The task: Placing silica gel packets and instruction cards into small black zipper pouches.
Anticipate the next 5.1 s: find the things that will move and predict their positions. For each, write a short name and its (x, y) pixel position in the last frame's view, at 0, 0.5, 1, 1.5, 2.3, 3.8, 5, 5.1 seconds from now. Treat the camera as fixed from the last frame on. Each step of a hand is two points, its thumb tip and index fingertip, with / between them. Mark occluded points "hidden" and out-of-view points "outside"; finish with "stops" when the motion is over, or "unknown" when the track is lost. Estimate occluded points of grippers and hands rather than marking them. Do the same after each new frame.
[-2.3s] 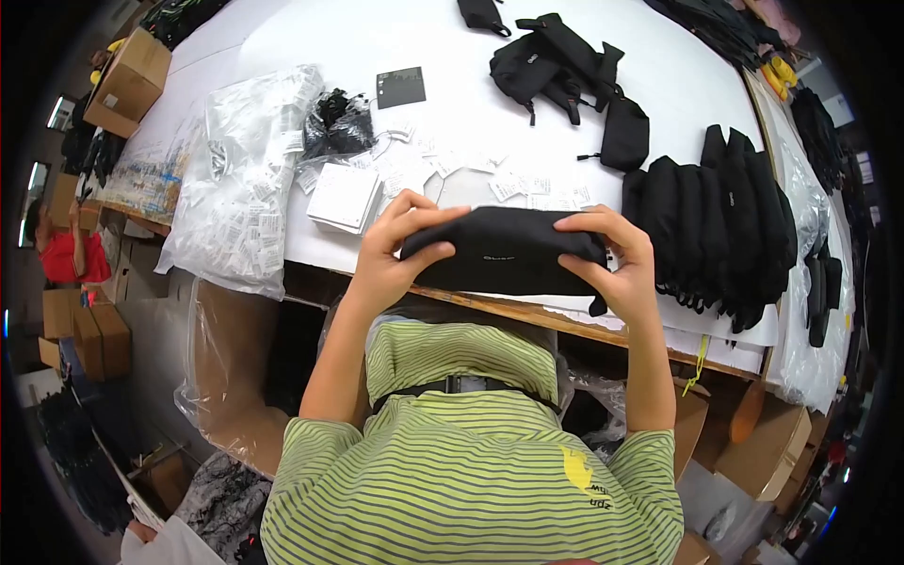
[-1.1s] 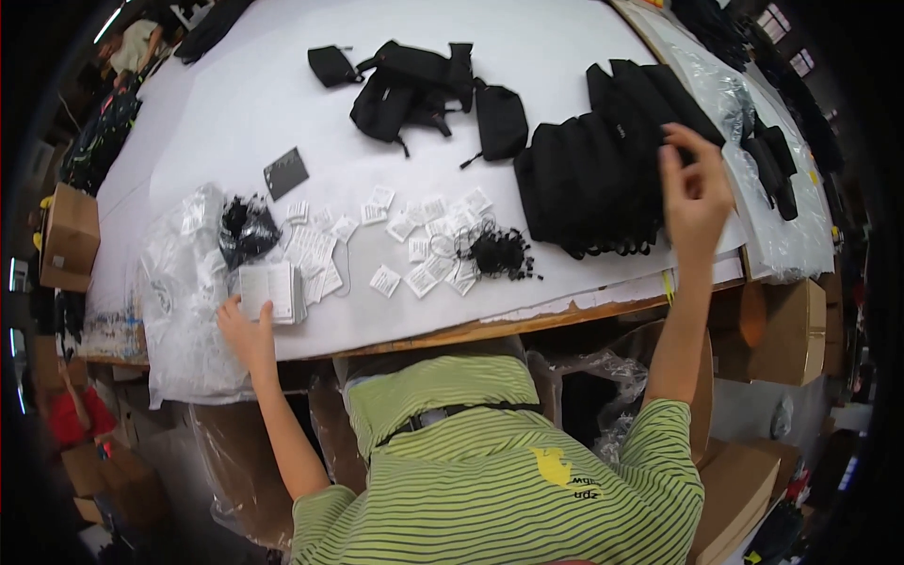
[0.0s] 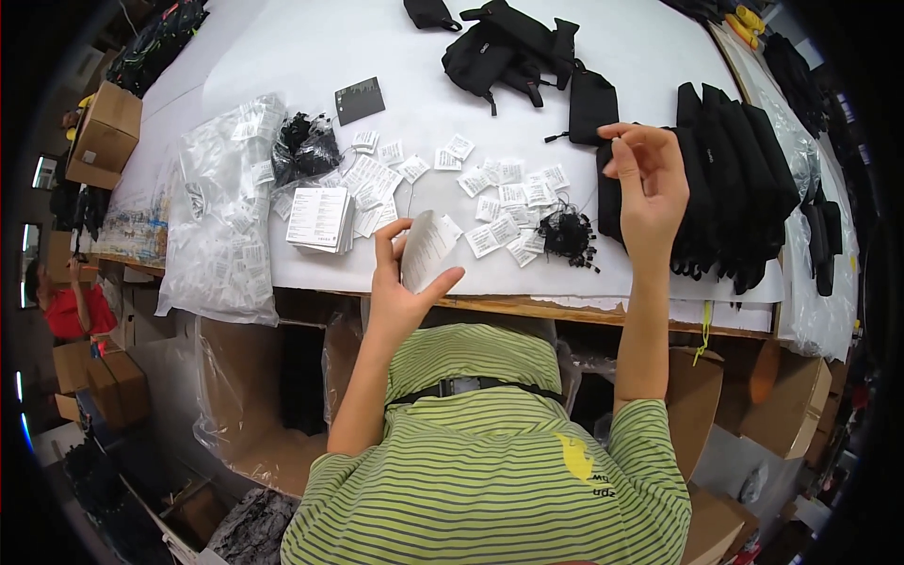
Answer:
black zipper pouch: (592, 107) (592, 107) (592, 107) (592, 107) (526, 104) (459, 218) stops
folded black and white instruction card: (427, 250) (466, 254) (496, 294) (519, 252) (550, 307) (509, 297) (493, 336) (493, 336)
black tag string: hidden (501, 235) (497, 259) (494, 242) (540, 310) (523, 280) (509, 279) (510, 279)
left hand: (456, 269)/(416, 222) (473, 252)/(460, 249) (462, 275)/(481, 271) (479, 220)/(476, 227) (450, 74)/(453, 69) (450, 261)/(450, 259) (504, 261)/(501, 263) (504, 261)/(501, 263)
right hand: (615, 142)/(617, 146) (501, 248)/(505, 239) (507, 257)/(511, 249) (498, 267)/(499, 268) (542, 316)/(541, 317) (550, 280)/(559, 272) (517, 287)/(522, 277) (515, 286)/(520, 281)

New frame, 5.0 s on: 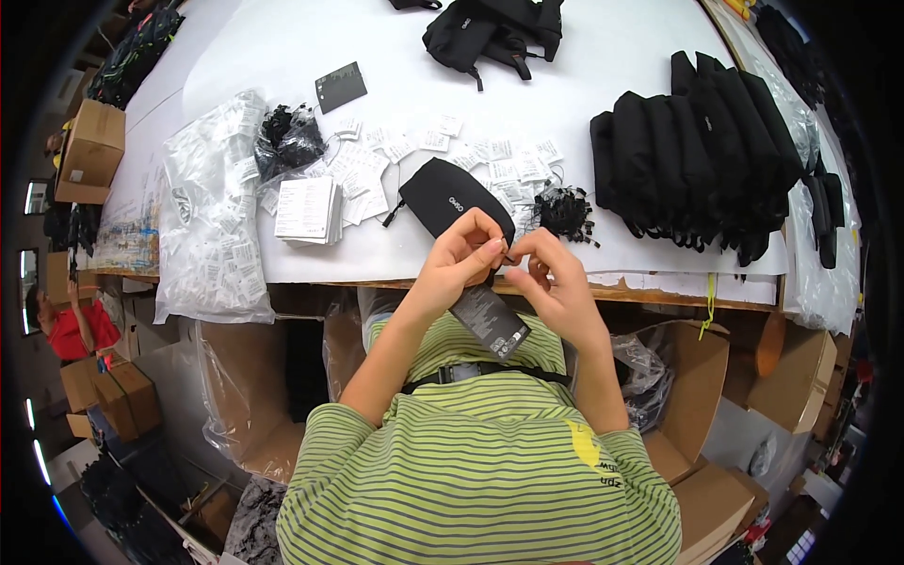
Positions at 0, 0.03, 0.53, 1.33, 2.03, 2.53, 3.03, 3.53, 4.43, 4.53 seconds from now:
black zipper pouch: (452, 198) (452, 198) (452, 198) (452, 198) (452, 198) (452, 198) (452, 198) (450, 203) (478, 258) (479, 258)
folded black and white instruction card: (490, 321) (490, 320) (492, 307) (497, 303) (498, 309) (474, 305) (474, 318) (484, 318) (501, 318) (501, 320)
left hand: (498, 241)/(495, 244) (498, 241)/(496, 244) (499, 253)/(497, 255) (501, 261)/(494, 262) (500, 274)/(492, 257) (483, 261)/(474, 259) (498, 298)/(489, 291) (508, 307)/(503, 291) (466, 293)/(466, 268) (466, 292)/(468, 266)
right hand: (513, 267)/(518, 257) (512, 267)/(516, 261) (526, 248)/(521, 257) (522, 254)/(518, 264) (508, 270)/(509, 277) (493, 260)/(498, 270) (463, 223)/(476, 217) (460, 253)/(475, 195) (519, 272)/(489, 233) (518, 273)/(487, 235)

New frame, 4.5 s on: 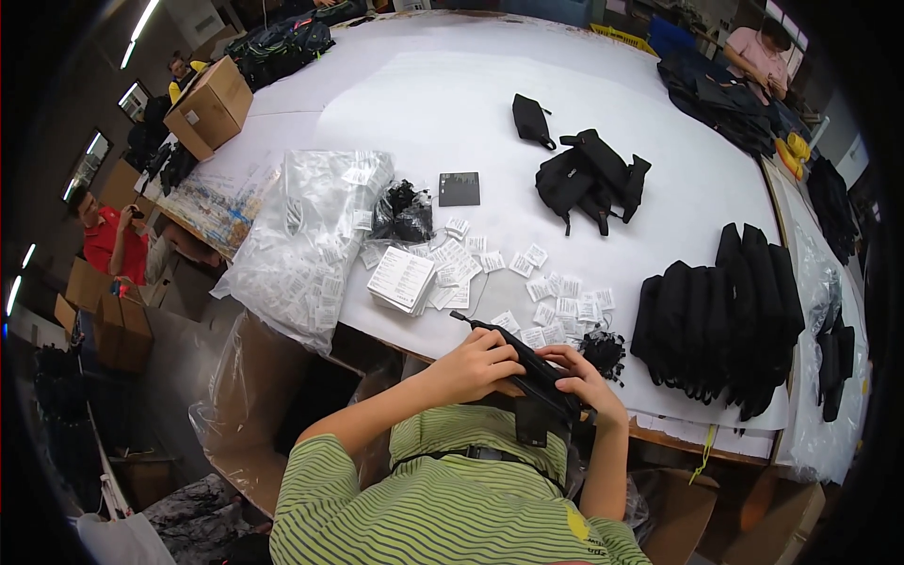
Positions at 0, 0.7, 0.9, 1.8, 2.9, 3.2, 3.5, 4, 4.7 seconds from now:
black zipper pouch: (530, 367) (519, 353) (517, 351) (515, 354) (513, 349) (511, 358) (493, 357) (500, 357) (474, 399)
folded black and white instruction card: (531, 421) (524, 411) (523, 410) (523, 413) (523, 407) (506, 399) (521, 413) (556, 399) (604, 377)
left hand: (510, 391)/(520, 371) (506, 377)/(510, 367) (508, 376)/(513, 365) (504, 377)/(511, 367) (503, 380)/(506, 362) (490, 386)/(498, 368) (491, 394)/(509, 379) (481, 377)/(503, 360) (451, 418)/(449, 399)
right hand: (557, 387)/(541, 352) (529, 377)/(529, 367) (528, 371)/(531, 363) (526, 374)/(527, 368) (528, 369)/(527, 361) (535, 365)/(523, 353) (530, 368)/(505, 348) (530, 416)/(541, 341) (595, 394)/(597, 359)

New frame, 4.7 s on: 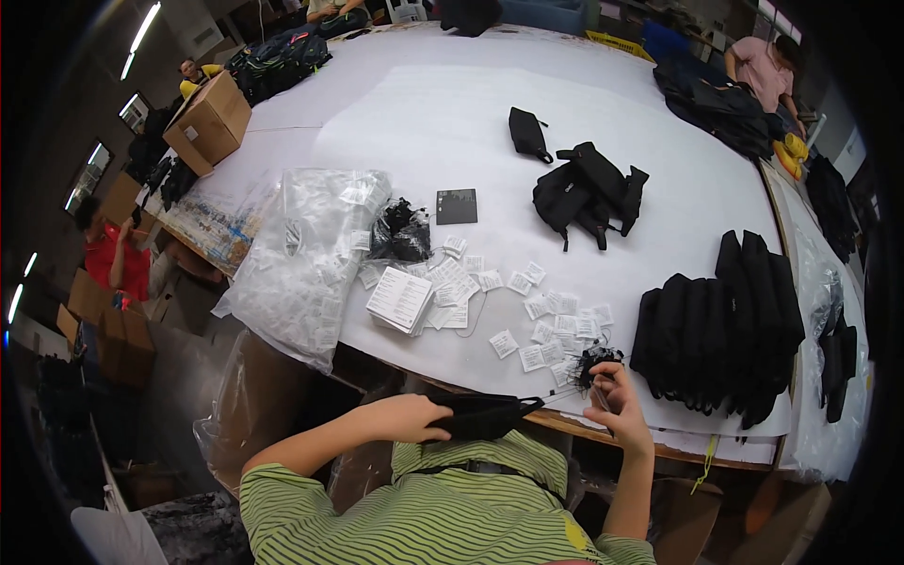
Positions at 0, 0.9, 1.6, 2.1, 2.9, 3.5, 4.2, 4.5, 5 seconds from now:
black zipper pouch: (473, 417) (504, 429) (512, 412) (513, 417) (511, 421) (535, 385) (498, 336) (507, 350) (541, 401)
folded black and white instruction card: (602, 394) (620, 356) (622, 359) hidden hidden hidden hidden hidden hidden
white silica gel packet: (503, 343) (503, 343) (503, 343) (503, 343) (505, 344) (531, 372) hidden hidden hidden
left hand: (451, 435)/(449, 416) (491, 458)/(487, 433) (491, 438)/(499, 416) (494, 426)/(505, 417) (504, 356)/(509, 334) (523, 368)/(527, 355) (499, 339)/(493, 322) (511, 353)/(509, 336) (547, 390)/(552, 375)
right hand: (593, 411)/(595, 376) (626, 353)/(610, 362) (624, 359)/(617, 378) (522, 428)/(536, 422) (535, 445)/(545, 437) (545, 411)/(555, 407) (571, 368)/(558, 365) (585, 372)/(570, 372) (584, 346)/(591, 348)

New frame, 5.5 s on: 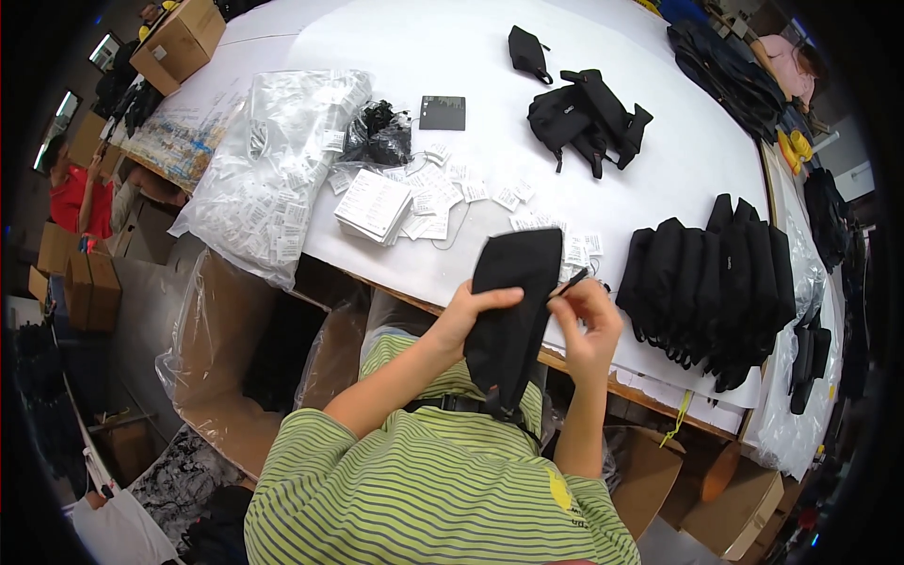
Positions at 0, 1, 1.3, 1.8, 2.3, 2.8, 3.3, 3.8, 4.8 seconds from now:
black zipper pouch: (511, 314) (475, 275) (473, 260) (515, 297) (508, 330) (754, 262) (844, 308) (799, 293) (800, 280)
folded black and white instruction card: hidden hidden hidden (373, 202) (373, 202) (373, 202) (371, 202) (377, 198) (428, 246)
left hand: (514, 291)/(522, 283) (475, 259)/(491, 260) (463, 246)/(478, 246) (473, 285)/(459, 243) (469, 303)/(475, 287) (356, 213)/(326, 195) (348, 214)/(332, 192) (354, 209)/(342, 186) (440, 264)/(416, 227)
right hand: (546, 305)/(556, 306) (487, 344)/(494, 337) (506, 326)/(522, 301) (542, 320)/(547, 283) (566, 345)/(568, 323) (733, 300)/(752, 292) (821, 336)/(833, 343) (793, 329)/(806, 322) (594, 262)/(597, 264)

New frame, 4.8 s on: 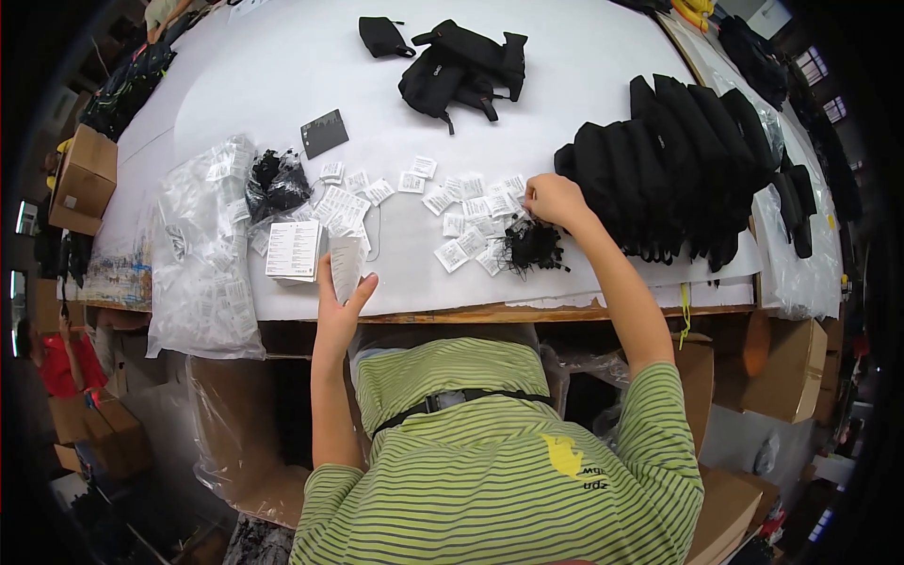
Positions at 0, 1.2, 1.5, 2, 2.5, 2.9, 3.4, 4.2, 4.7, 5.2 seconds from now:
folded black and white instruction card: (345, 268) (399, 286) (406, 288) (419, 293) (430, 324) (461, 318) (515, 315) (496, 321) (487, 296) hidden
black tag string: (527, 209) (439, 255) (434, 263) (441, 270) (438, 294) (456, 297) hidden hidden hidden (419, 298)
black zipper pouch: (429, 82) (429, 82) (429, 82) (429, 82) (429, 82) (429, 82) (428, 87) (412, 212) (399, 213) (409, 200)
black zipper pouch: hidden (471, 51) (471, 51) (471, 51) (471, 51) (471, 51) (471, 51) (452, 243) (443, 258) (378, 254)
left hand: (371, 276)/(339, 252) (410, 283)/(406, 277) (422, 290)/(413, 275) (431, 292)/(426, 276) (422, 294)/(431, 292) (447, 288)/(445, 289) (427, 81)/(383, 84) (392, 212)/(375, 189) (458, 236)/(461, 224) (407, 307)/(406, 298)
right hand: (530, 201)/(534, 201) (449, 275)/(453, 269) (446, 273)/(450, 269) (448, 280)/(454, 274) (447, 296)/(452, 286) (464, 297)/(466, 302) (489, 286)/(487, 291) (500, 293)/(500, 298) (495, 295)/(497, 297) (431, 307)/(431, 297)

